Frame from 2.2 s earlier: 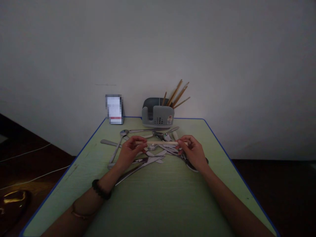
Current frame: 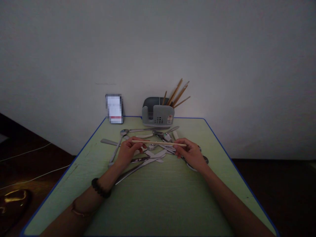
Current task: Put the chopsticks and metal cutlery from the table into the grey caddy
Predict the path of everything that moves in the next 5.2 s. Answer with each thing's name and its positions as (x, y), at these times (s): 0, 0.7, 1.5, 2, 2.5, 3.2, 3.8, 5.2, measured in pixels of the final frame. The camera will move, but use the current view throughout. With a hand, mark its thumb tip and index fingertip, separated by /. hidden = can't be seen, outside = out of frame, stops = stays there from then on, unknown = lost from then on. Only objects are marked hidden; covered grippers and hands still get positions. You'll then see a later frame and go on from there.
pair of pale wooden chopsticks: (159, 143) (163, 146) (161, 141) (161, 141) (161, 142) (158, 144) (155, 146) (181, 151)
left hand: (143, 143)/(144, 144) (142, 140)/(140, 151) (141, 139)/(142, 140) (141, 138)/(142, 141) (143, 139)/(144, 143) (147, 143)/(147, 144) (142, 138)/(143, 142) (155, 156)/(156, 155)
right hand: (174, 145)/(174, 144) (175, 143)/(175, 151) (177, 144)/(175, 143) (177, 144)/(175, 144) (176, 144)/(176, 147) (172, 148)/(170, 150) (168, 152)/(166, 154) (168, 155)/(165, 152)

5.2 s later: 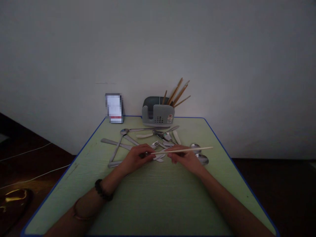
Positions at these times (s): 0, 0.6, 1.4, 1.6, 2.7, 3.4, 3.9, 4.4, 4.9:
pair of pale wooden chopsticks: (182, 151) (176, 140) (183, 93) (173, 94) stops
steel table knife: (122, 145) (122, 145) (122, 145) (122, 145) (112, 142) (115, 141) (120, 143) stops
long spoon with round bowl: (118, 145) (118, 145) (118, 145) (118, 145) hidden hidden (129, 136) (130, 137) (133, 137)
large steel spoon: hidden hidden (186, 161) (186, 161) (186, 159) (179, 161) (179, 162) (179, 166) (186, 160)
left hand: (155, 156)/(156, 155) (151, 148)/(150, 149) (146, 142)/(145, 145) (146, 142)/(145, 146) (139, 139)/(137, 129) (141, 140)/(142, 131) (149, 154)/(150, 136) (150, 161)/(152, 140) (149, 153)/(152, 142)
right hand: (168, 154)/(165, 152) (183, 137)/(181, 144) (181, 94)/(180, 98) (171, 97)/(171, 101) (176, 144)/(177, 132) (169, 143)/(171, 131) (167, 144)/(170, 132) (170, 154)/(174, 137) (175, 151)/(178, 138)

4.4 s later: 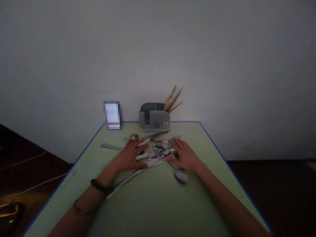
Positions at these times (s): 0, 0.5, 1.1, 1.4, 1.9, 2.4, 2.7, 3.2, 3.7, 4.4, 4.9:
long steel table knife: (135, 174) (134, 172) (136, 176) (136, 176) (136, 179) stops
large steel spoon: (175, 169) (182, 163) (181, 163) (181, 164) (180, 164) (180, 164) (180, 164) (180, 164) (183, 164) stops
small shiny steel spoon: hidden hidden (173, 142) (172, 143) (178, 139) (178, 139) (178, 139) (178, 139) (181, 138) (183, 138) (183, 138)
left hand: (147, 165)/(149, 145) (146, 157)/(149, 147) (148, 163)/(152, 147) (148, 167)/(153, 150) (147, 172)/(153, 150) (149, 165)/(151, 145) (148, 161)/(150, 143) (148, 159)/(149, 143) (147, 159)/(149, 144) (150, 168)/(153, 148) (148, 176)/(154, 156)
right hand: (167, 158)/(170, 141) (171, 154)/(174, 142) (174, 150)/(177, 138) (170, 152)/(173, 140) (177, 148)/(180, 139) (176, 148)/(180, 139) (176, 148)/(180, 139) (176, 148)/(180, 139) (180, 146)/(184, 138) stops

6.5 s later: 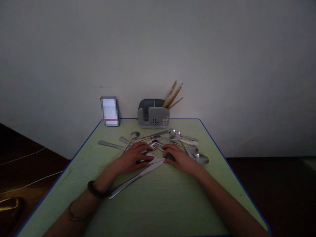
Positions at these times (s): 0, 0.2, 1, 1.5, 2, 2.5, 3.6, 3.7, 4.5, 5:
long steel table knife: (138, 175) (138, 175) (139, 178) (138, 178) (138, 178) (138, 179) (137, 180) (137, 181) (136, 184) (135, 184)
left hand: (148, 165)/(154, 159) (149, 164)/(155, 157) (149, 159)/(153, 155) (150, 158)/(153, 154) (150, 158)/(152, 153) (151, 159)/(147, 153) (150, 159)/(147, 154) (151, 159)/(147, 154) (151, 160)/(148, 154) (149, 158)/(152, 154)
right hand: (164, 160)/(164, 158) (164, 160)/(164, 158) (165, 165)/(165, 160) (164, 165)/(162, 162) (164, 166)/(163, 161) (164, 165)/(162, 159) (164, 163)/(162, 164) (164, 162)/(162, 164) (162, 158)/(161, 153) (162, 158)/(157, 152)

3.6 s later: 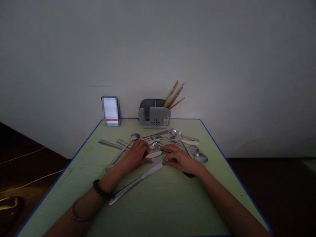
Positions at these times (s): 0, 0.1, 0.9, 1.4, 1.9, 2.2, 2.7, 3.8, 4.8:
left hand: (151, 159)/(148, 154) (152, 159)/(148, 154) (152, 159)/(149, 154) (150, 158)/(153, 154) (146, 161)/(152, 154) (147, 161)/(153, 154) (146, 158)/(155, 151) stops
right hand: (165, 163)/(163, 164) (165, 162)/(163, 164) (163, 158)/(162, 153) (163, 158)/(158, 152) (166, 158)/(157, 154) (166, 157)/(159, 153) (167, 152)/(163, 151) stops

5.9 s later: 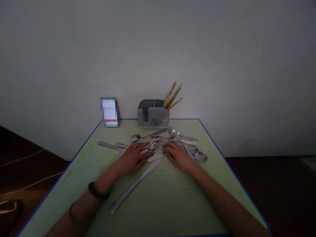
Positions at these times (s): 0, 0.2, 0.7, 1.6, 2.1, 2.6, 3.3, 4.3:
white-handled utensil: hidden hidden hidden hidden (180, 142) (179, 142) (181, 136) (161, 148)
left hand: (146, 159)/(155, 152) (146, 159)/(155, 152) (146, 159)/(155, 152) (146, 159)/(155, 152) (147, 158)/(155, 151) (145, 153)/(150, 147) (146, 153)/(150, 148) (144, 147)/(145, 144)
right hand: (164, 153)/(162, 154) (165, 154)/(162, 153) (165, 153)/(162, 153) (166, 155)/(162, 156) (180, 144)/(177, 140) (180, 146)/(173, 140) (183, 137)/(177, 133) (168, 148)/(165, 147)

